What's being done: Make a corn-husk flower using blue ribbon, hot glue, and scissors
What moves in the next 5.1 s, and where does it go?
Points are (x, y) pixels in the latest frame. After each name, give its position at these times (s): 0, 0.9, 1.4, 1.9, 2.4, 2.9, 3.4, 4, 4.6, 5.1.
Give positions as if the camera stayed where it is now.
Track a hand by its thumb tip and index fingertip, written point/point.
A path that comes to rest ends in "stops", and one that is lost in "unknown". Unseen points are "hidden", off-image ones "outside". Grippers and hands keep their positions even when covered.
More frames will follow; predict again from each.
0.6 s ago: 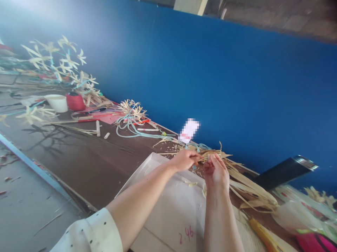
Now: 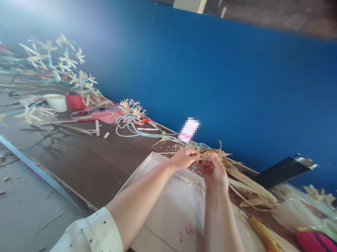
left hand: (201, 156)/(204, 158) (204, 157)/(202, 160) (201, 160)/(198, 159) stops
right hand: (211, 154)/(214, 154) (209, 152)/(214, 154) (206, 152)/(210, 151) (203, 152)/(206, 151) (205, 152)/(206, 151) (206, 152)/(206, 152) stops

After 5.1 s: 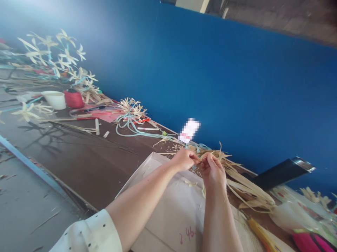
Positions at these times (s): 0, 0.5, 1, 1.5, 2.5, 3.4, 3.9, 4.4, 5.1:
left hand: (200, 162)/(199, 162) (199, 162)/(198, 162) (197, 162)/(196, 162) (191, 166)/(193, 168) (195, 163)/(195, 165) (199, 158)/(196, 159) (201, 159)/(198, 160) (201, 160)/(199, 162) (203, 161)/(199, 162)
right hand: (209, 155)/(209, 155) (208, 155)/(208, 155) (205, 155)/(207, 153) (200, 169)/(200, 158) (207, 163)/(206, 152) (206, 154)/(205, 153) stops

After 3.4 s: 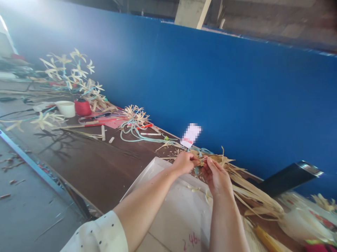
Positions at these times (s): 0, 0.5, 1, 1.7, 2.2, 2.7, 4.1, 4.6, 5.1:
yellow hot glue gun: (269, 242) (269, 242) (269, 242) (269, 242) (269, 242) (269, 242) outside outside outside
left hand: (200, 162)/(198, 163) (202, 163)/(200, 165) (203, 165)/(201, 166) (205, 165)/(201, 166) (205, 167)/(201, 170) (204, 167)/(202, 169) (197, 163)/(196, 165) stops
right hand: (208, 159)/(207, 157) (208, 159)/(208, 157) (209, 158)/(209, 158) (207, 158)/(209, 159) (208, 158)/(209, 162) (209, 158)/(208, 163) outside outside outside

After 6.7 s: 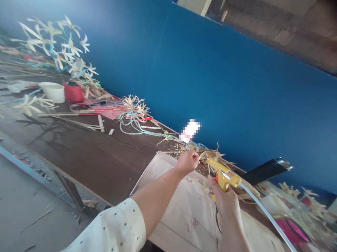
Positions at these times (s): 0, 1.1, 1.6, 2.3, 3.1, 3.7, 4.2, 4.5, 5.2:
yellow hot glue gun: (224, 176) (221, 175) (222, 175) (224, 175) (229, 176) (231, 178) (290, 228) outside (272, 242)
left hand: (199, 157)/(199, 161) (199, 157)/(199, 161) (199, 157)/(199, 162) (200, 158)/(200, 163) (201, 160)/(201, 165) (202, 160)/(200, 166) stops
right hand: (208, 175)/(211, 179) (207, 175)/(210, 182) (207, 175)/(210, 183) (209, 174)/(213, 179) (213, 175)/(217, 181) (215, 175)/(218, 181) (269, 224)/(274, 226) (274, 251)/outside (265, 241)/outside

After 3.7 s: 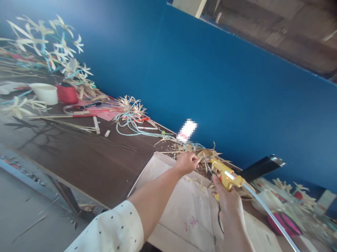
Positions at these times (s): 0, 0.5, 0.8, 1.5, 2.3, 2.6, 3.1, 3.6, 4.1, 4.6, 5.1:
yellow hot glue gun: (227, 176) (283, 222) (281, 247) (266, 236) (259, 225) stops
left hand: (199, 160)/(198, 165) (197, 160)/(196, 165) (198, 161)/(196, 166) (197, 162)/(196, 167) (195, 156)/(194, 160) (198, 159)/(196, 163) (202, 161)/(198, 164) (206, 163)/(199, 165) (204, 162)/(199, 165) (201, 162)/(199, 165) (199, 163)/(197, 165)
right hand: (212, 174)/(215, 180) (264, 219)/(268, 221) (269, 246)/outside (260, 236)/(266, 247) (211, 153)/(209, 152) (210, 156)/(205, 153) (208, 156)/(204, 153) (209, 157)/(205, 155) (209, 157)/(205, 157) stops

